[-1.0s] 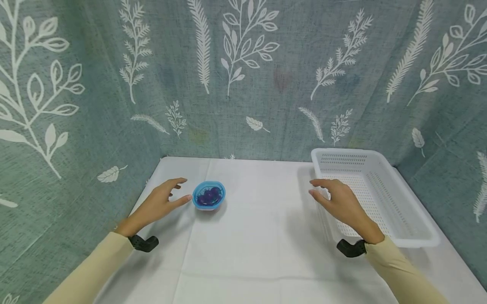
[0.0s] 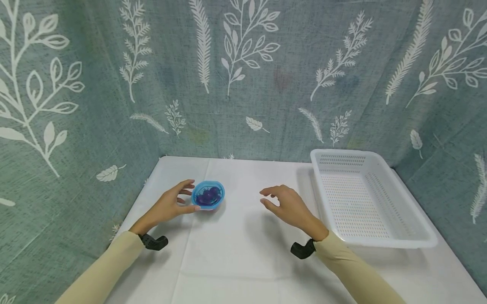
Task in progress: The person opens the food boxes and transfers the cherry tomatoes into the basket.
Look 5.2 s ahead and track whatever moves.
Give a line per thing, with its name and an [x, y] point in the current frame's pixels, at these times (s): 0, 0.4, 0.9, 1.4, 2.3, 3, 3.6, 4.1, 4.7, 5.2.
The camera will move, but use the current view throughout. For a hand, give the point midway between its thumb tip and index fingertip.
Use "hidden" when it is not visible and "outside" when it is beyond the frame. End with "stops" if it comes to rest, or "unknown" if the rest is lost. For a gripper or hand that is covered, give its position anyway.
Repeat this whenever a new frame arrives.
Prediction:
right hand: [251, 197] [229, 201] [208, 207] [204, 209] [205, 204] [205, 205] [205, 205] [211, 206] [207, 209] [206, 208]

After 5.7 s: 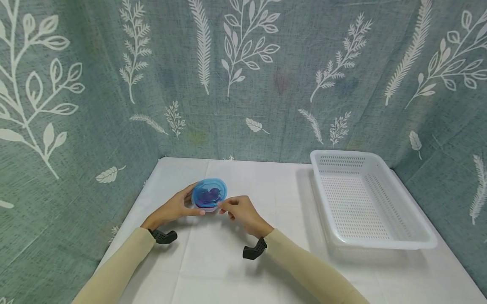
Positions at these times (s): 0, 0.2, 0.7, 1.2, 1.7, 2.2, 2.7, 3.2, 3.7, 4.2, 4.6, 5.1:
blue plastic lid: [209, 193] [215, 191] [236, 186] [258, 184] [268, 185] [272, 187] stops
right hand: [210, 206] [215, 204] [235, 200] [256, 196] [265, 196] [269, 197] [272, 197] [263, 193] [234, 193] [215, 193] [204, 195] [203, 195]

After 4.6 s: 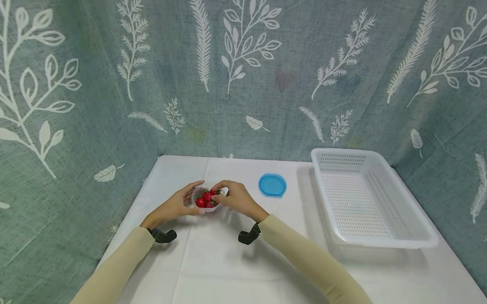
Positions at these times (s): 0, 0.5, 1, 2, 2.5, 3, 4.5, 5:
red cherry tomato: [208, 196] [208, 196] [208, 196] [208, 196] [208, 196] [208, 196] [212, 192] [226, 184]
right hand: [204, 194] [203, 194] [207, 194] [203, 192] [198, 198] [197, 197] [201, 193] [214, 186]

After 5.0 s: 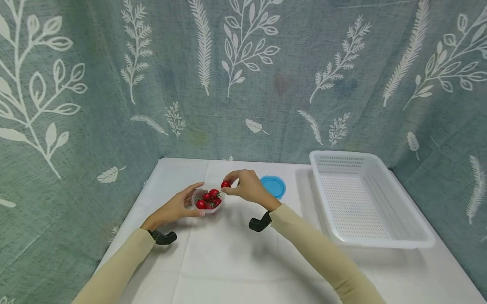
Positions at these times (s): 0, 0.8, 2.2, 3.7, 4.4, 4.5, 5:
red cherry tomato: [226, 185] [265, 174] [325, 166] [325, 184] stops
right hand: [214, 187] [253, 176] [314, 166] [321, 169] [290, 166] [286, 167] [258, 172]

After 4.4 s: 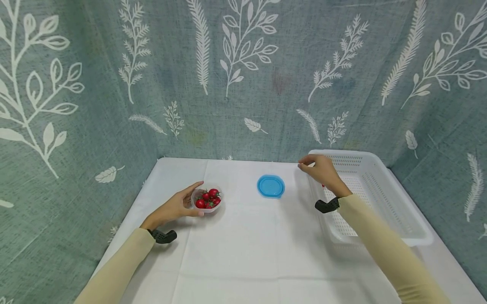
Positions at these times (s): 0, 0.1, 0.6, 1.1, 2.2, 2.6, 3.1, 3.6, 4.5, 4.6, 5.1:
red cherry tomato: hidden hidden hidden hidden hidden hidden hidden [212, 200] [240, 176] [246, 175] [273, 170]
right hand: [289, 165] [284, 166] [257, 171] [234, 183] [201, 203] [197, 207] [197, 208] [198, 199] [228, 179] [233, 177] [260, 171]

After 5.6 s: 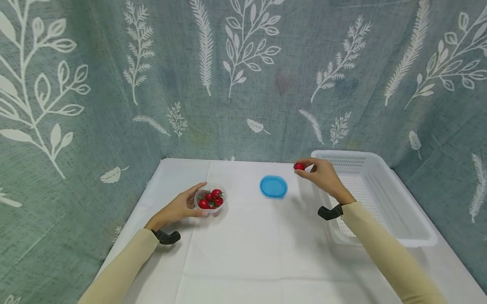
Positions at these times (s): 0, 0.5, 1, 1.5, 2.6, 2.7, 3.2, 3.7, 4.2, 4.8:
red cherry tomato: [299, 167] [320, 167] [331, 170] [342, 177] hidden hidden hidden [363, 223] stops
right hand: [286, 168] [308, 167] [320, 170] [330, 179] [318, 170] [311, 169] [286, 167] [260, 173] [234, 183] [208, 196]

